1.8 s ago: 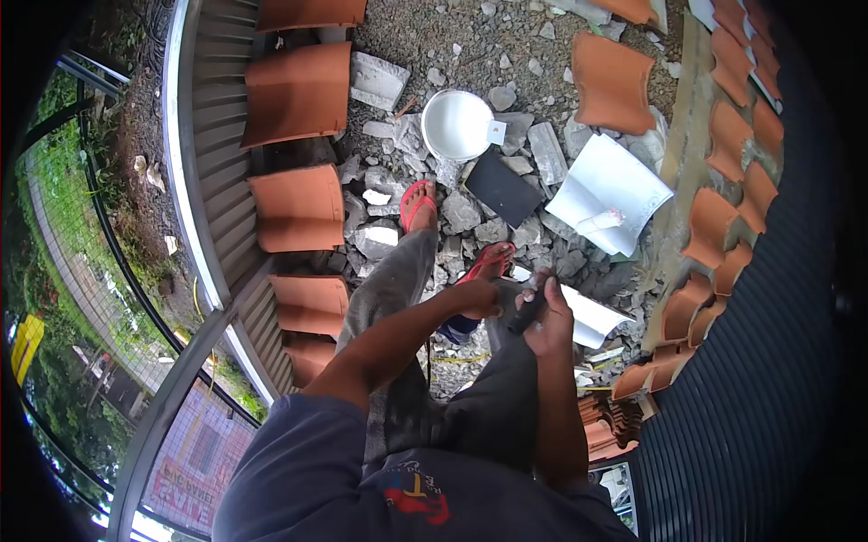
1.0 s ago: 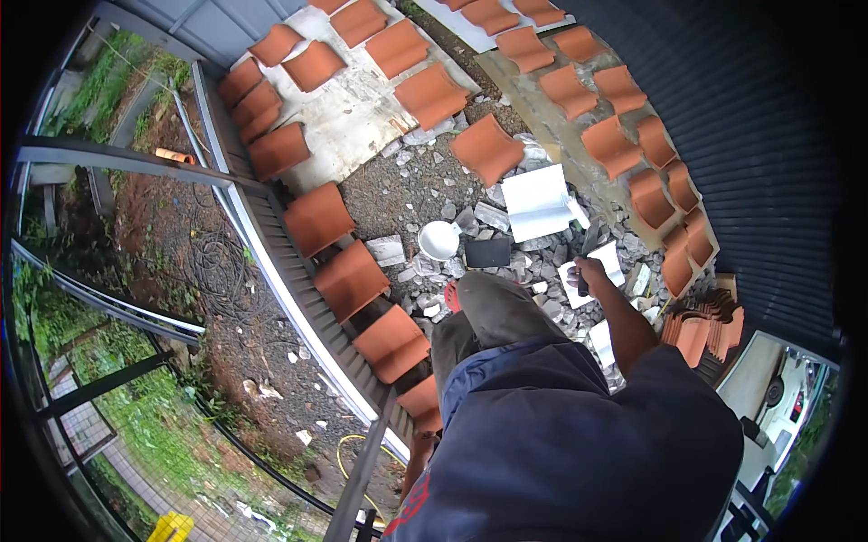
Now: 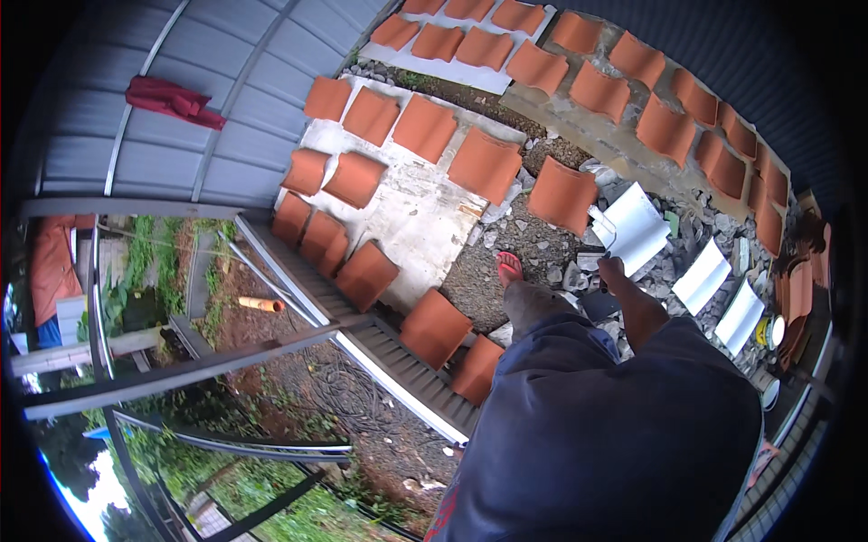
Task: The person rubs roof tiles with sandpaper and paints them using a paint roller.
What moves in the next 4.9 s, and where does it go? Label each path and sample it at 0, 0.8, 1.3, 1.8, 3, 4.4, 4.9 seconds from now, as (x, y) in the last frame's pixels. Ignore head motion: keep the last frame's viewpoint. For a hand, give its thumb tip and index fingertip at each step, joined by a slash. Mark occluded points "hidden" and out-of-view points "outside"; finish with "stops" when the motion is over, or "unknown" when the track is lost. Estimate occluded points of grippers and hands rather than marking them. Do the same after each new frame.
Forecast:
small paint roller: (610, 241) (591, 271) (493, 344) (522, 340) (527, 293) stops
blue cloth: hidden (366, 224) (343, 145) (391, 179) hidden hidden hidden
dark sandpaper sheet: (590, 260) (590, 260) (590, 260) (590, 260) (608, 323) (508, 211) (521, 236)
left hand: (481, 426)/(467, 413) (365, 217)/(363, 220) (345, 143)/(353, 135) (398, 174)/(406, 174) (418, 188)/(412, 189) (496, 194)/(502, 188) (501, 211)/(510, 209)
right hand: (598, 259)/(596, 265) (568, 278)/(567, 283) (470, 333)/(476, 336) (499, 328)/(505, 336) (606, 326)/(612, 328) (515, 212)/(533, 206) (523, 222)/(524, 221)

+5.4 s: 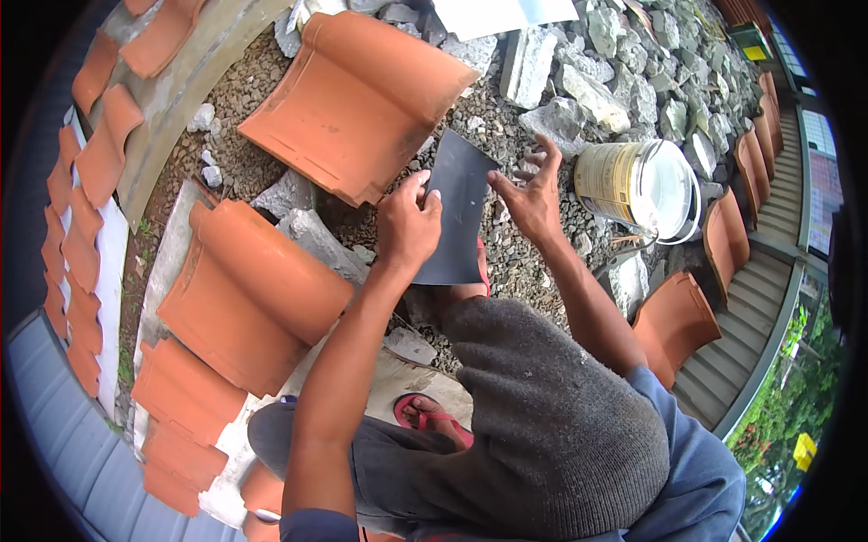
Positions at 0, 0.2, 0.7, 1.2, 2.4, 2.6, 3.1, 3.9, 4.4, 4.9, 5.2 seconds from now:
dark sandpaper sheet: (456, 210) (495, 199) (557, 104) (524, 119) (518, 154) (543, 117) (521, 109) (493, 107) (491, 103) (472, 99) (463, 116)
left hand: (436, 195)/(427, 179) (484, 187)/(474, 163) (408, 334)/(412, 299) (419, 339)/(427, 298) (404, 343)/(417, 309) (398, 334)/(412, 299) (410, 338)/(425, 304) (409, 334)/(426, 303) (400, 341)/(415, 312) (383, 343)/(398, 318) (403, 356)/(421, 330)
right hand: (492, 171)/(535, 139) (468, 174)/(496, 148) (514, 85)/(499, 55) (484, 105)/(468, 72) (489, 144)/(472, 113) (516, 105)/(502, 67) (487, 98)/(469, 64) (471, 116)/(443, 81) (481, 111)/(436, 97) (466, 119)/(418, 115) (453, 134)/(412, 119)

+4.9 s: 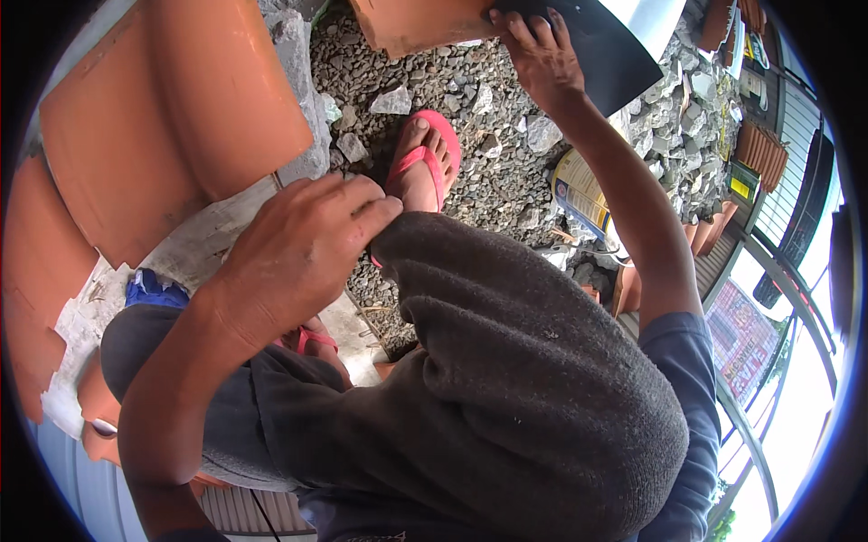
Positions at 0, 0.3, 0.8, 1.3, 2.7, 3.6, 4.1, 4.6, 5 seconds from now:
dark sandpaper sheet: (590, 51) (567, 55) (567, 73) (539, 55) (482, 76) (503, 199) (505, 198) (501, 193) (497, 191)
left hand: (349, 228)/(386, 202) (364, 256)/(401, 231) (366, 260)/(404, 233) (378, 291)/(414, 240) (364, 261)/(400, 231) (486, 116)/(481, 85) (512, 121)/(518, 112) (562, 108)/(559, 94) (522, 7)/outside
right hand: (526, 55)/(494, 19) (503, 57)/(481, 17) (501, 70)/(487, 32) (470, 56)/(460, 17) (420, 79)/(409, 34) (474, 202)/(494, 155) (475, 198)/(500, 155) (466, 197)/(489, 148) (471, 194)/(498, 152)

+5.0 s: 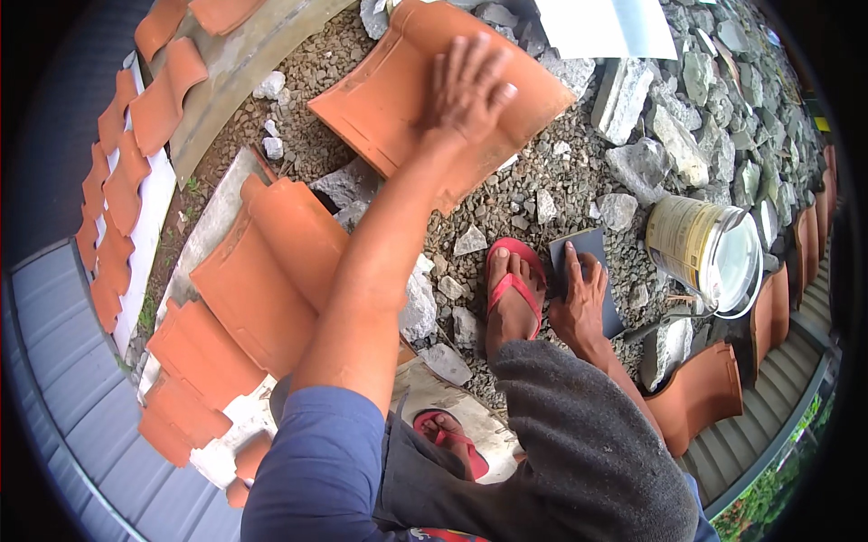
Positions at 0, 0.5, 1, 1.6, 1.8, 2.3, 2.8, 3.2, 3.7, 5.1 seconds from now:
small paint roller: (660, 320) (660, 320) (660, 320) (660, 320) (680, 311) (773, 323) (770, 295) (772, 293) (770, 277) (576, 43)
dark sandpaper sheet: (586, 282) (595, 265) (581, 260) (552, 266) stops
left hand: (517, 99)/(514, 61) (375, 133)/(339, 107) (391, 283)/(390, 259) (257, 244)/(242, 221) (253, 245)/(240, 224) (249, 245)/(235, 224) (252, 245)/(237, 223) (251, 245)/(236, 224) (257, 250)/(240, 229) (271, 256)/(250, 232)
right hand: (563, 292)/(573, 245) (578, 276)/(586, 225) (569, 255)/(573, 213) (654, 336)/(676, 333) (632, 322)/(650, 316) (756, 365)/(765, 353) (779, 309)/(778, 318) (776, 310)/(776, 318) (777, 314)/(780, 308) (651, 123)/(645, 104)

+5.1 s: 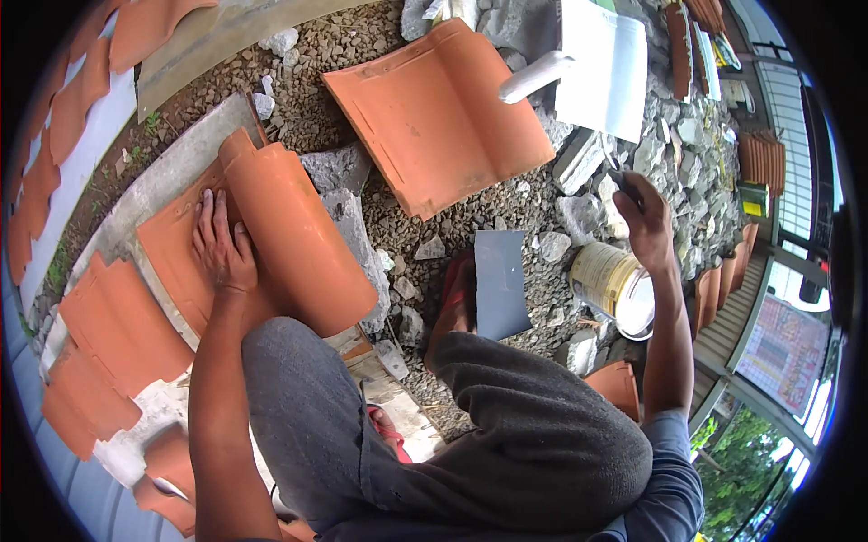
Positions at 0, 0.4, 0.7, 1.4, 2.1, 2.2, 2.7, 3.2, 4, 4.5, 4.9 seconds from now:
small paint roller: (602, 135) (531, 157) (490, 154) (463, 142) (451, 143) (465, 145) (444, 168) (441, 175) (472, 186) (460, 186) (496, 192)
right hand: (619, 197)/(617, 182) (574, 139)/(571, 126) (534, 126)/(531, 116) (504, 114)/(500, 105) (489, 115)/(490, 111) (499, 117)/(500, 110) (487, 138)/(484, 140) (492, 144)/(490, 148) (522, 157)/(513, 159) (515, 160)/(505, 164) (526, 237)/(527, 244)

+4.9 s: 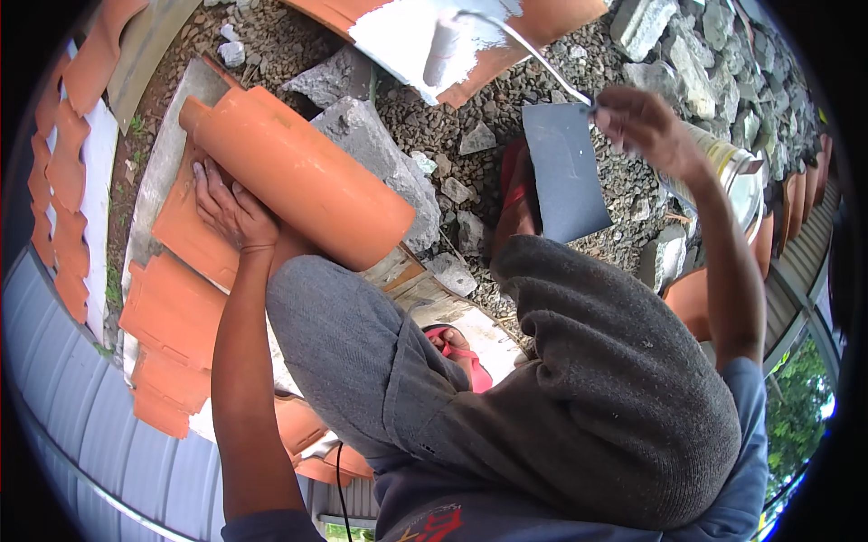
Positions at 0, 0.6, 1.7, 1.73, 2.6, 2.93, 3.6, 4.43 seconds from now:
small paint roller: (540, 60) (526, 102) (549, 75) (543, 78) (516, 84) (526, 78) (617, 44) (598, 22)
right hand: (591, 113)/(595, 123) (572, 151)/(577, 177) (628, 28)/(608, 29) (614, 32)/(594, 34) (575, 38)/(571, 48) (588, 36)/(580, 43) outside (640, 115)/(632, 116)

